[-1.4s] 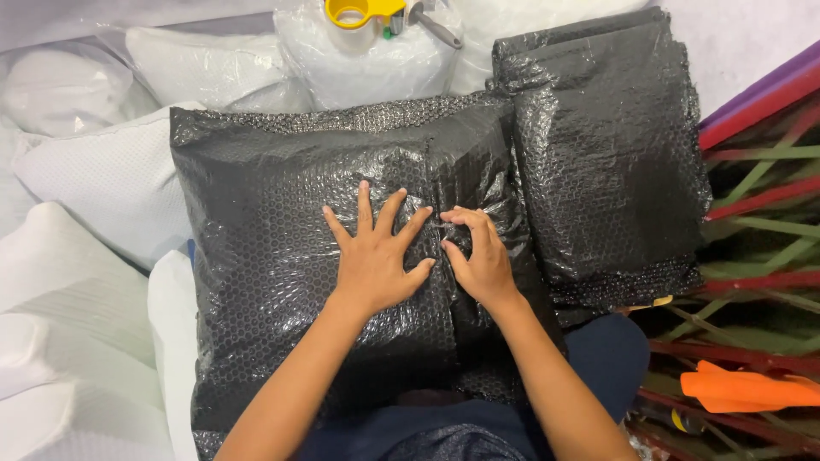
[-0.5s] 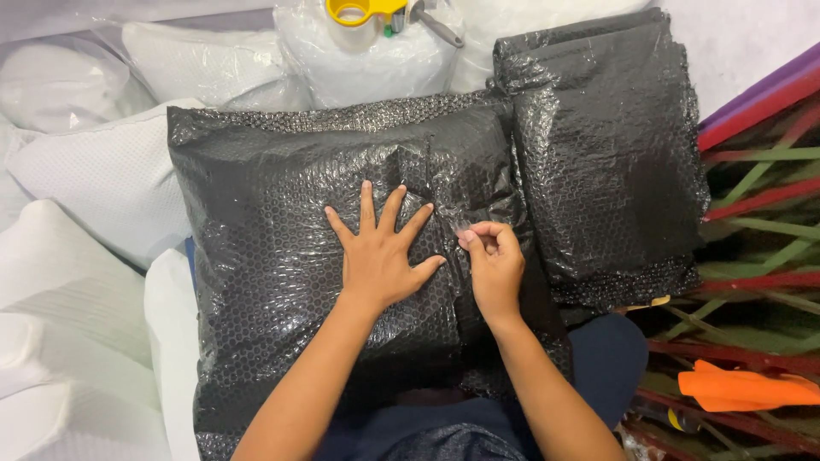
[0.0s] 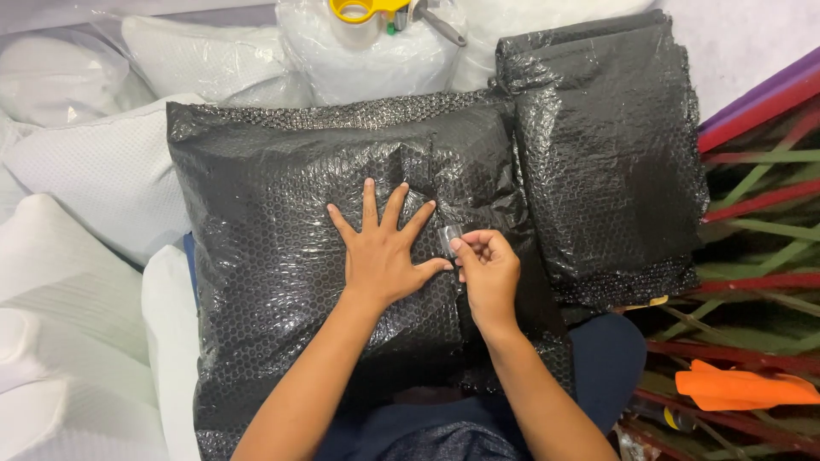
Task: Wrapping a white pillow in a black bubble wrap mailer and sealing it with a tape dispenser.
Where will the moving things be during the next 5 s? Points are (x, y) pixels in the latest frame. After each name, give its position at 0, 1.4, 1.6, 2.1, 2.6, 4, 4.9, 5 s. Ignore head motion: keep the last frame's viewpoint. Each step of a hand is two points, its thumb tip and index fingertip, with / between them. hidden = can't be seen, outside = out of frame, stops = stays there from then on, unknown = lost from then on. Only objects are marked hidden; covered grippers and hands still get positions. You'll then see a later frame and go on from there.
left hand: (449, 263)/(431, 206) (444, 262)/(429, 207) (444, 261)/(428, 208) (449, 264)/(430, 206) (439, 259)/(430, 206) (439, 252)/(430, 207) (401, 232)/(406, 201) (401, 242)/(401, 208)
right hand: (455, 240)/(463, 240) (442, 243)/(454, 246) (440, 243)/(454, 245) (459, 248)/(469, 244) (416, 291)/(431, 243) (435, 292)/(434, 252) (428, 287)/(432, 240) (428, 290)/(434, 240)

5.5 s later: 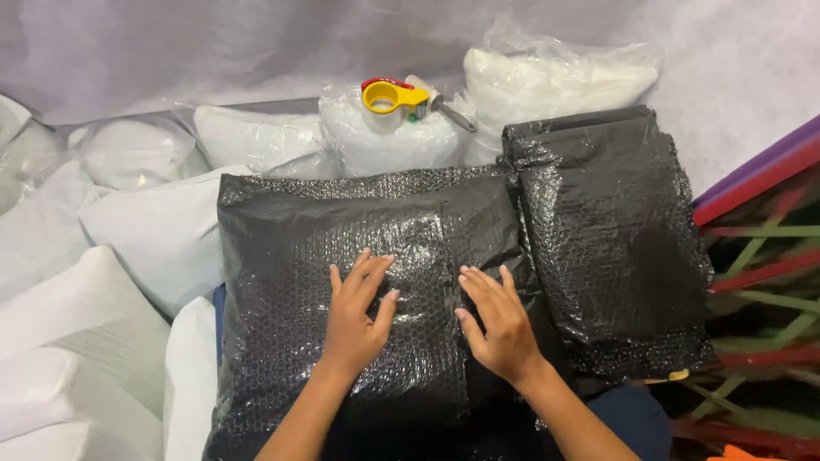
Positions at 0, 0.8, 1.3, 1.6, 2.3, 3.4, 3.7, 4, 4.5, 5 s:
yellow tape dispenser: (393, 100) (400, 88) (407, 85) (417, 110) (419, 332) outside outside outside stops
left hand: (393, 293)/(396, 261) (401, 117)/(389, 68) (408, 111)/(398, 67) (426, 142)/(408, 92) (433, 357)/(415, 288) (427, 433)/(428, 410) (420, 449)/(428, 424) (418, 459)/(427, 433) (412, 460)/(425, 436) outside/(423, 447)
right hand: (459, 309)/(459, 280) (439, 137)/(444, 119) (449, 126)/(458, 109) (449, 137)/(468, 111) (461, 307)/(467, 313) (451, 413)/(461, 422) (447, 432)/(457, 437) (450, 439)/(460, 443) (449, 444)/(457, 449) (444, 453)/(439, 458)

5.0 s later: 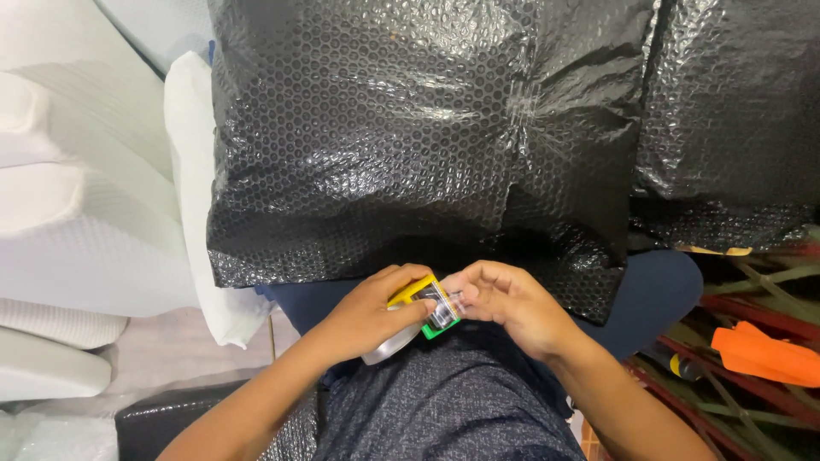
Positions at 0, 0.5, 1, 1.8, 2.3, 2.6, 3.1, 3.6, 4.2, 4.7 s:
yellow tape dispenser: (413, 312) (407, 313) (403, 302) (405, 282) (403, 190) (397, 89) outside outside outside outside
piece of clear tape: hidden hidden hidden hidden hidden (461, 122) outside hidden hidden outside
left hand: (431, 306)/(437, 276) (426, 303)/(430, 273) (425, 290)/(427, 256) (427, 279)/(432, 236) (430, 198)/(423, 148) (417, 89)/(406, 26) outside outside outside outside
right hand: (459, 287)/(452, 290) (450, 288)/(450, 293) (452, 269)/(446, 278) (436, 247)/(441, 255) (436, 160)/(447, 167) (470, 124)/(473, 126) outside outside outside outside

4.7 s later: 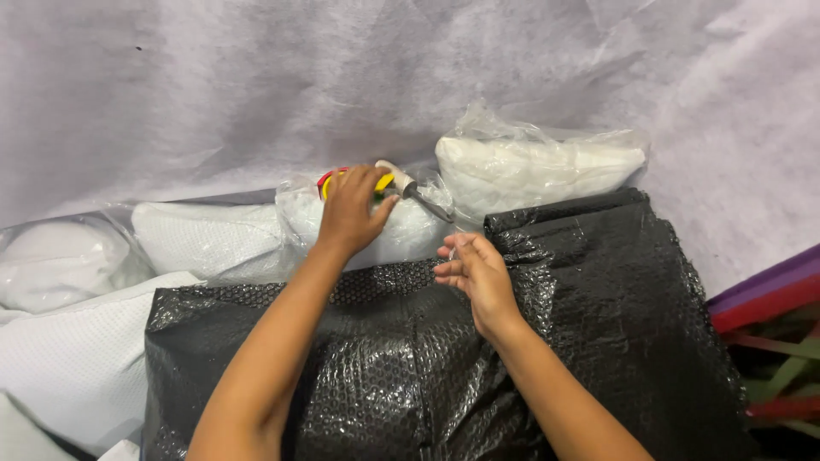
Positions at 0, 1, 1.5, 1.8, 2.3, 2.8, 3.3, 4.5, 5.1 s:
yellow tape dispenser: (359, 186) (304, 459) hidden hidden hidden hidden hidden hidden hidden
piece of clear tape: (451, 252) outside outside outside outside outside outside outside outside
left hand: (396, 199)/(391, 170) outside outside outside outside outside outside outside outside
right hand: (461, 238)/(446, 242) outside outside outside outside outside outside outside outside

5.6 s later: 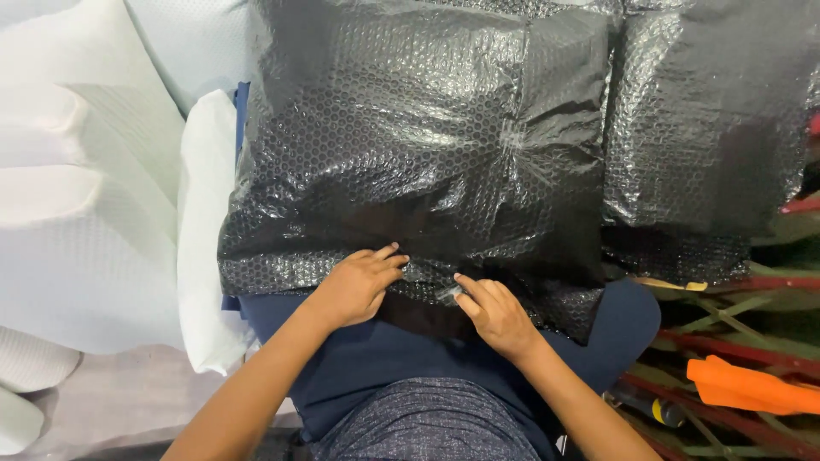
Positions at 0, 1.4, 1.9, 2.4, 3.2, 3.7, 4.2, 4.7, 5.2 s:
pillow wrapped in black bubble wrap: (423, 143) (427, 142) (425, 139) (427, 133) (425, 137) (427, 134) (430, 137) (429, 132) (433, 130)
piece of clear tape: (450, 293) (469, 268) (477, 255) (486, 265) (481, 279) (487, 276) (494, 278) (593, 322) (627, 247)
left hand: (384, 283)/(400, 279) (236, 289)/(265, 275) (209, 275)/(226, 250) (214, 255)/(226, 245) (246, 280)/(249, 258) (302, 280)/(294, 242) (446, 250)/(449, 256) (430, 249)/(446, 250) (441, 243)/(442, 237)
right hand: (466, 297)/(457, 296) (484, 277)/(476, 267) (492, 277)/(493, 256) (494, 278)/(504, 266) (487, 272)/(490, 280) (488, 276)/(496, 276) (496, 280)/(508, 280) (590, 323)/(604, 334) (610, 261)/(643, 251)

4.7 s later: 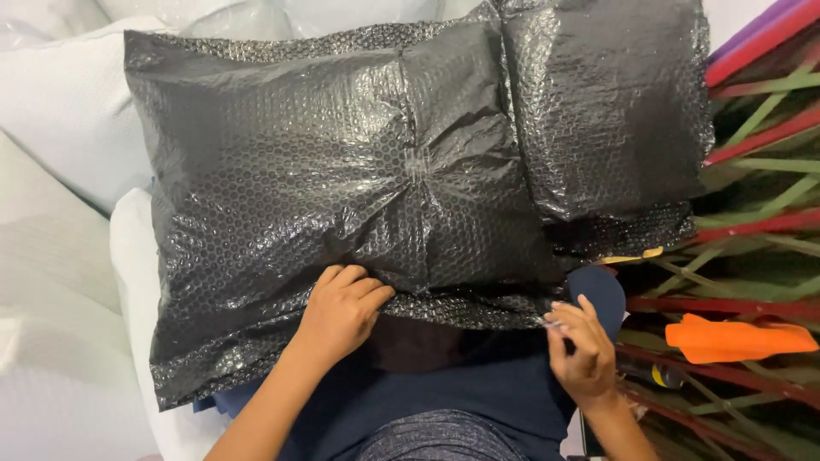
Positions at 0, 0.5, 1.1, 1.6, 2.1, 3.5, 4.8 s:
pillow wrapped in black bubble wrap: (336, 182) (341, 177) (339, 177) (338, 180) (331, 177) (318, 182) (328, 180)
piece of clear tape: (552, 324) (567, 238) (577, 256) (408, 303) (422, 280) (397, 308) (408, 233)
left hand: (372, 295)/(388, 292) (380, 286)/(381, 279) (380, 278)/(382, 269) (382, 286)/(385, 280) (373, 295)/(377, 278) (338, 299)/(330, 290) (355, 324)/(357, 318)
right hand: (552, 325)/(564, 335) (555, 257)/(582, 239) (566, 284)/(596, 261) (407, 293)/(414, 298) (414, 280)/(423, 272) (398, 298)/(408, 305) (406, 254)/(417, 232)

